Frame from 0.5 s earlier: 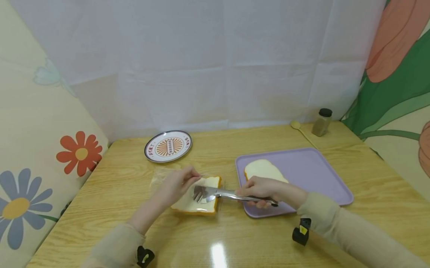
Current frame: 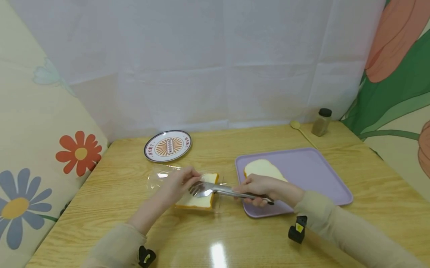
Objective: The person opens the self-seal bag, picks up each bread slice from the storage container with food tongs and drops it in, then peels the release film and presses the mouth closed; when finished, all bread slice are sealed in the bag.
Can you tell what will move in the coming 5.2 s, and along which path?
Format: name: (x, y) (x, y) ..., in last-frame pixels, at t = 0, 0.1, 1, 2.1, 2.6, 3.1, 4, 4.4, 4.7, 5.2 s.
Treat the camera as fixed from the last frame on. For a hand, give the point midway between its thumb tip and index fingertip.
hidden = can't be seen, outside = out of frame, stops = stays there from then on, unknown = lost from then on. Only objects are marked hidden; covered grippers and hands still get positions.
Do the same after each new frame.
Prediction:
metal food tongs: (230, 193) (230, 193) (226, 193) (226, 191) (226, 191) (233, 189) (310, 196) (329, 216) (329, 218) (323, 213)
bread slice: (193, 191) (193, 191) (191, 192) (183, 188) stops
left hand: (187, 178) (187, 177) (185, 175) (178, 169) (182, 173) (177, 165) (181, 170) stops
right hand: (221, 194) (220, 194) (217, 195) (216, 192) (216, 194) (225, 191) (303, 205) (323, 223) (322, 223) (312, 216)

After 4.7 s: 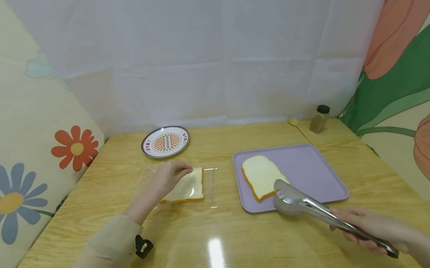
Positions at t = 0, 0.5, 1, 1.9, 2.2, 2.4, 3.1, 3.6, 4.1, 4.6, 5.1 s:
metal food tongs: (326, 214) (320, 209) (311, 204) (300, 195) (296, 192) (293, 189) (290, 186) (287, 184) (276, 185) (267, 187) (264, 188)
bread slice: (264, 177) (264, 177) (262, 168) (262, 168) (262, 168) (262, 168) (263, 168) (253, 169) (238, 177) (228, 184) (224, 185)
right hand: (318, 219) (309, 212) (300, 209) (289, 202) (284, 197) (281, 194) (281, 192) (278, 191) (266, 189) (257, 189) (254, 189)

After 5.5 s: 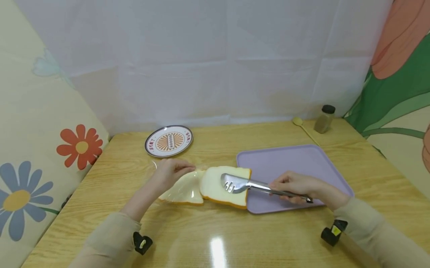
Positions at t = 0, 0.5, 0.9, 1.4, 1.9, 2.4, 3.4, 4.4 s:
metal food tongs: (265, 189) (259, 189) (254, 189) (251, 188) (247, 188) (244, 187) stops
bread slice: (225, 186) (218, 188) (215, 189) (212, 187) (209, 188) (205, 188) stops
left hand: (182, 168) (181, 168) (180, 168) (183, 172) (183, 170) (185, 172) (186, 174) (188, 175)
right hand: (255, 190) (250, 191) (246, 191) (242, 189) (240, 191) (236, 190) (232, 188) (232, 189)

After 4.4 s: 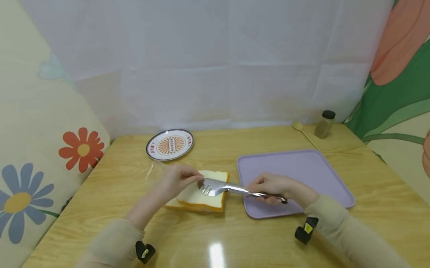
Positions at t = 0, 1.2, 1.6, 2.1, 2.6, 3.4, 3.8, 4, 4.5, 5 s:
bread slice: (204, 190) (204, 190) (202, 191) (200, 191) (198, 194) (199, 190) (198, 192) (198, 192) (197, 188) (196, 194)

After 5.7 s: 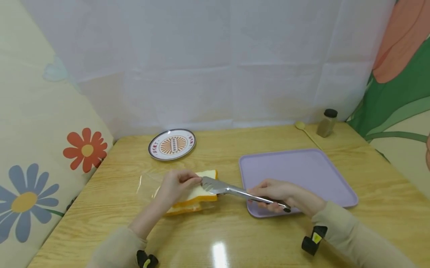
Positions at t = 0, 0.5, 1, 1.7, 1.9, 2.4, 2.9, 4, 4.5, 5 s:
metal food tongs: (245, 195) (244, 195) (244, 192) (246, 191) (245, 194) (247, 193) (293, 174) (371, 178) (371, 179) (372, 181)
left hand: (187, 179) (186, 173) (187, 173) (188, 174) (188, 172) (186, 169) (188, 168) (189, 169) (189, 170) (191, 174)
right hand: (235, 197) (234, 198) (235, 195) (236, 195) (235, 197) (240, 196) (283, 179) (360, 181) unknown

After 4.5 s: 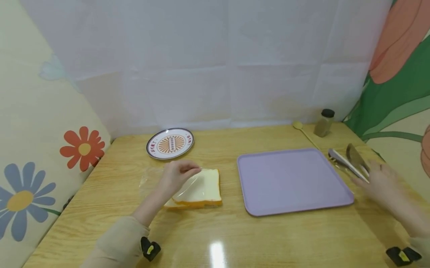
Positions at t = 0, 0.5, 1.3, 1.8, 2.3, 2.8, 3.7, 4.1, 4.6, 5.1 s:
bread slice: (181, 195) (181, 195) (181, 195) (181, 195) (180, 195) (184, 196) (202, 179) (203, 159) (199, 150) (200, 155)
bread slice: (198, 188) (198, 188) (198, 188) (198, 188) (197, 189) (197, 188) (207, 160) (203, 150) (199, 145) (200, 151)
clear self-seal plastic bag: (177, 188) (177, 188) (177, 187) (177, 188) (181, 190) (185, 193) (204, 179) (205, 163) (201, 150) (201, 150)
left hand: (187, 169) (189, 174) (189, 173) (189, 167) (190, 167) (189, 168) (167, 149) (160, 145) (156, 142) (158, 141)

